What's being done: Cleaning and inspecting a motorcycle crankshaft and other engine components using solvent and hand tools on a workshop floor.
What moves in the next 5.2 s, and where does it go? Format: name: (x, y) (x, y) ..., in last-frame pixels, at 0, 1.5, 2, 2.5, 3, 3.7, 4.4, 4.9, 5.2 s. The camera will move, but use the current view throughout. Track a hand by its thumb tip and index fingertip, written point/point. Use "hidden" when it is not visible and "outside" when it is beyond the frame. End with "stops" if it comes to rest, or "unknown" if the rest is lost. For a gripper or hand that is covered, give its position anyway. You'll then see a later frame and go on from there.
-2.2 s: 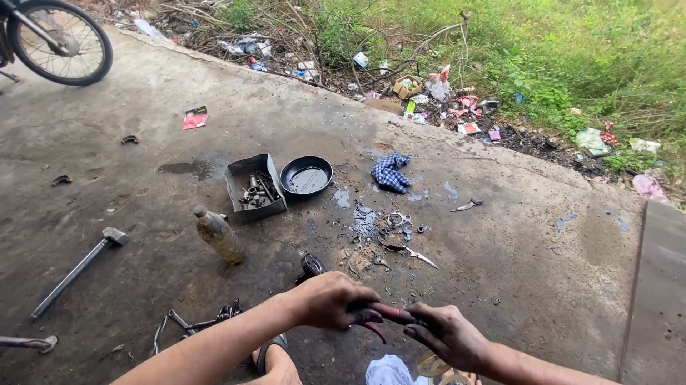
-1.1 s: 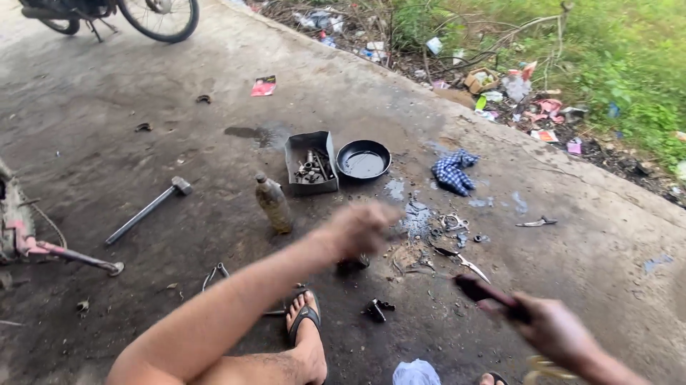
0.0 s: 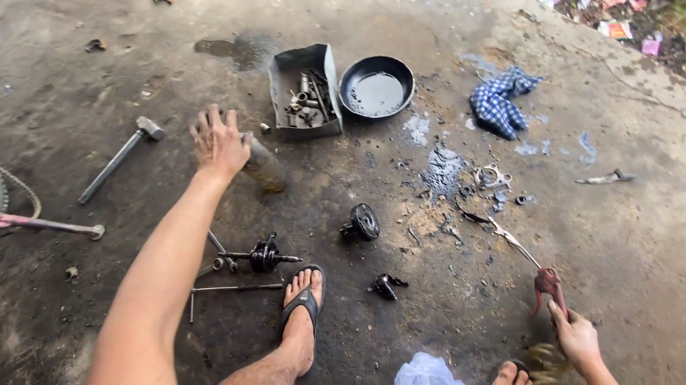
dirty plastic solvent bottle: (260, 166) (254, 173) (322, 159) (470, 259) (455, 240) (472, 296) (505, 314) (499, 313) (491, 314)
small black camshaft with rocker parts: (387, 286) (349, 293) (339, 288) (325, 233) (306, 231) (289, 239) (274, 245) (352, 240) (351, 191)
motorcycle crankshaft: (265, 257) (265, 257) (265, 257) (265, 257) (265, 257) (265, 257) (301, 241) (367, 272) (369, 239)
left hand: (247, 134)/(231, 115) (350, 292)/(363, 283) (340, 279)/(354, 273) (338, 226)/(345, 216) (325, 224)/(320, 221) (260, 249)/(248, 241) (283, 248)/(270, 245) (359, 246)/(353, 254) (372, 199)/(358, 203)
right hand: (554, 308)/(554, 327) (228, 158)/(198, 132) (303, 149)/(294, 121) (477, 260)/(486, 233) (445, 273)/(462, 231) (468, 323)/(477, 272) (511, 353)/(526, 297) (508, 355)/(521, 303) (510, 359)/(529, 291)

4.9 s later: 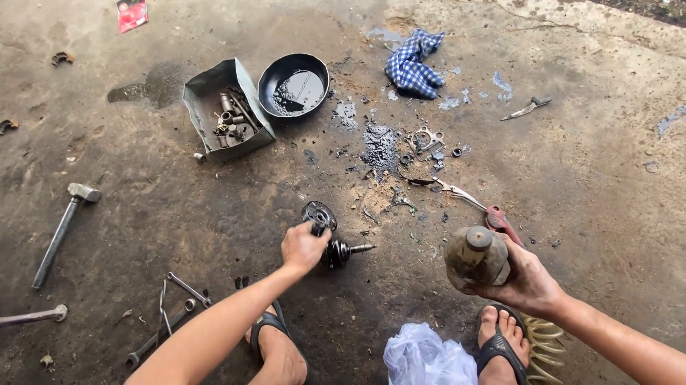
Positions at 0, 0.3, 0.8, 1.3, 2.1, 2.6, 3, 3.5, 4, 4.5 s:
dirty plastic solvent bottle: (477, 260) (472, 262) (454, 255) (474, 240) stops
small black camshaft with rocker parts: (318, 228) (303, 183) (343, 221) (356, 234) (359, 231) (356, 232) (357, 231) stops
motorcycle crankshaft: (337, 253) (325, 221) stops
left hand: (325, 232)/(321, 240) (323, 184)/(311, 192) (345, 199)/(343, 211) (345, 204)/(349, 220) (357, 208)/(355, 220) (342, 204)/(349, 220) (349, 212)/(354, 212) (348, 209)/(348, 211) (364, 227)/(359, 208) (363, 228)/(367, 218)
right hand: (472, 291)/(473, 242) (473, 294)/(477, 229) (444, 282)/(448, 239) (447, 235)/(434, 222) (441, 240)/(437, 228) (436, 235)/(432, 229) (440, 231)/(431, 226) (442, 236)/(436, 230) (443, 233)/(438, 225) (441, 243)/(436, 226)

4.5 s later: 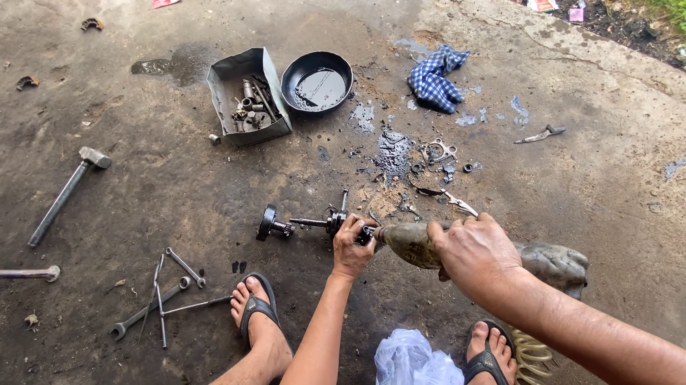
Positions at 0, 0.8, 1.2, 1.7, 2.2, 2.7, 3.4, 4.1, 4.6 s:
dirty plastic solvent bottle: (488, 257) (490, 258) (489, 262) (483, 268) (484, 265) (489, 269) (502, 264) (502, 257) (491, 232)
small black camshaft with rocker parts: (364, 234) (366, 233) (364, 231) (363, 239) (363, 247) (358, 235) (368, 235) (381, 226) (354, 225)
left hand: (371, 237)/(378, 227) (362, 216)/(366, 212) (366, 217)/(365, 212) (353, 210)/(362, 220) (362, 216)/(363, 228) (351, 221)/(357, 210) (362, 215)/(368, 209) (395, 230)/(379, 221) (341, 201)/(350, 206)
right hand: (454, 261)/(451, 243) (458, 255)/(457, 246) (456, 262)/(455, 250) (452, 269)/(450, 256) (452, 266)/(449, 250) (456, 265)/(452, 252) (469, 253)/(461, 247) (467, 250)/(459, 244) (471, 258)/(479, 216)

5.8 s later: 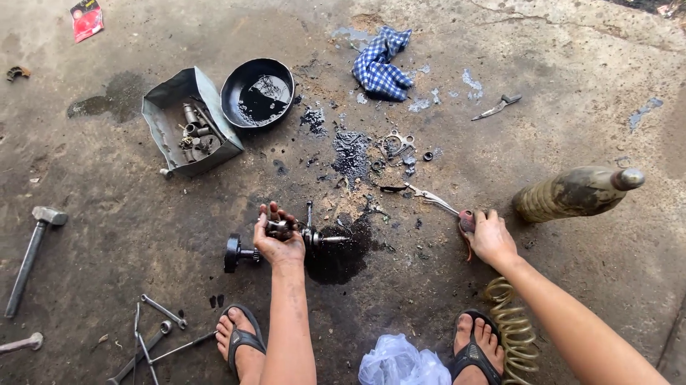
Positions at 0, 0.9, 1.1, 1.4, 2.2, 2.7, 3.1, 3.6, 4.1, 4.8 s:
red air blow gun: (467, 224) (355, 229) (363, 224) (362, 220) (375, 220) (375, 232) (376, 233) (384, 233) (454, 244) (524, 233)
small black camshaft with rocker parts: (280, 229) (314, 172) (312, 170) (326, 165) (330, 171) (322, 190) (322, 183) (341, 197) (367, 235) (409, 286)
translucent white plastic bag: (402, 363) (402, 363) (402, 363) (402, 363) (402, 363) (402, 363) (402, 363) (402, 363) (402, 363) (442, 371)
left hand: (259, 214)/(260, 207) (286, 163)/(303, 164) (287, 156)/(300, 156) (301, 153)/(319, 151) (306, 152)/(317, 152) (306, 164)/(314, 163) (313, 168)/(321, 165) (320, 171)/(343, 182) (384, 242)/(381, 231) (415, 309)/(411, 304)
right hand: (467, 237)/(477, 217) (352, 236)/(369, 244) (361, 230)/(377, 236) (361, 226)/(377, 235) (376, 230)/(393, 236) (379, 247)/(391, 245) (377, 252)/(392, 250) (383, 250)/(398, 246) (458, 263)/(468, 254) (433, 318)/(436, 277)

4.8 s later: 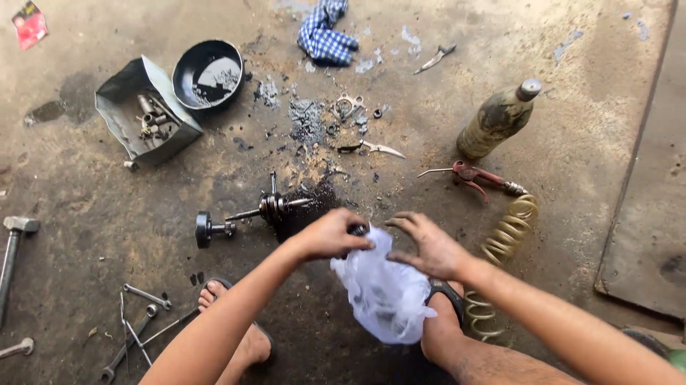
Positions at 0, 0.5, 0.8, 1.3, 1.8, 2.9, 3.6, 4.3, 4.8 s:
dirty plastic solvent bottle: (496, 121) (496, 121) (496, 121) (496, 121) (496, 121) (445, 102) (416, 113) (418, 111) (398, 82)
small black camshaft with rocker parts: (358, 230) (345, 193) (410, 220) (434, 222) (426, 216) stops
motorcycle crankshaft: (273, 207) (273, 207) (273, 207) (273, 207) (277, 207) (254, 181) (197, 167) stops
black clutch drum with gear: (206, 229) (206, 229) (206, 229) (206, 229) (206, 229) (206, 229) (206, 229) (222, 212) (253, 175)
translucent white plastic bag: (381, 289) (425, 211) (425, 214) (419, 215) (368, 199) stops
left hand: (367, 250)/(365, 248) (371, 184)/(355, 167) (411, 199)/(409, 206) (429, 232)/(424, 226) (281, 233)/(277, 190) (289, 213)/(276, 185) (266, 201)/(260, 192) (223, 212)/(214, 204) (235, 163)/(256, 158)
right hand: (388, 259)/(389, 223) (453, 212)/(451, 196) (442, 217)/(443, 225) (468, 232)/(471, 229) (538, 154)/(517, 162) (466, 76)/(459, 88) (436, 98)/(422, 109) (444, 96)/(429, 102) (405, 113)/(420, 80)

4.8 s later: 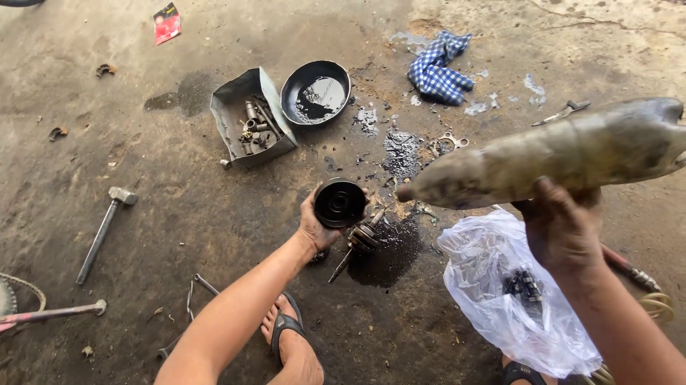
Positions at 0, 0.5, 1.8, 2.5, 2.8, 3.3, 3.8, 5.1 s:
dirty plastic solvent bottle: (547, 158) (483, 216) (482, 220) (464, 226) (468, 221) (458, 232) (458, 226) (468, 230)
black clutch drum with gear: (339, 203) (362, 209) (356, 221) (352, 220) (350, 214) (355, 221) (348, 212) (364, 229)
left hand: (322, 186)/(343, 185) (347, 194)/(373, 198) (338, 219)/(350, 207) (363, 213)/(352, 209) (375, 221)/(367, 213) (373, 220)/(362, 207) (359, 211)/(350, 194) (349, 208)/(366, 209)
right hand: (544, 191)/(563, 152) (511, 207)/(481, 186) (496, 226)/(461, 209) (507, 222)/(470, 207) (521, 210)/(489, 197) (535, 223)/(511, 210) (541, 230)/(522, 214) (516, 222)/(519, 204)

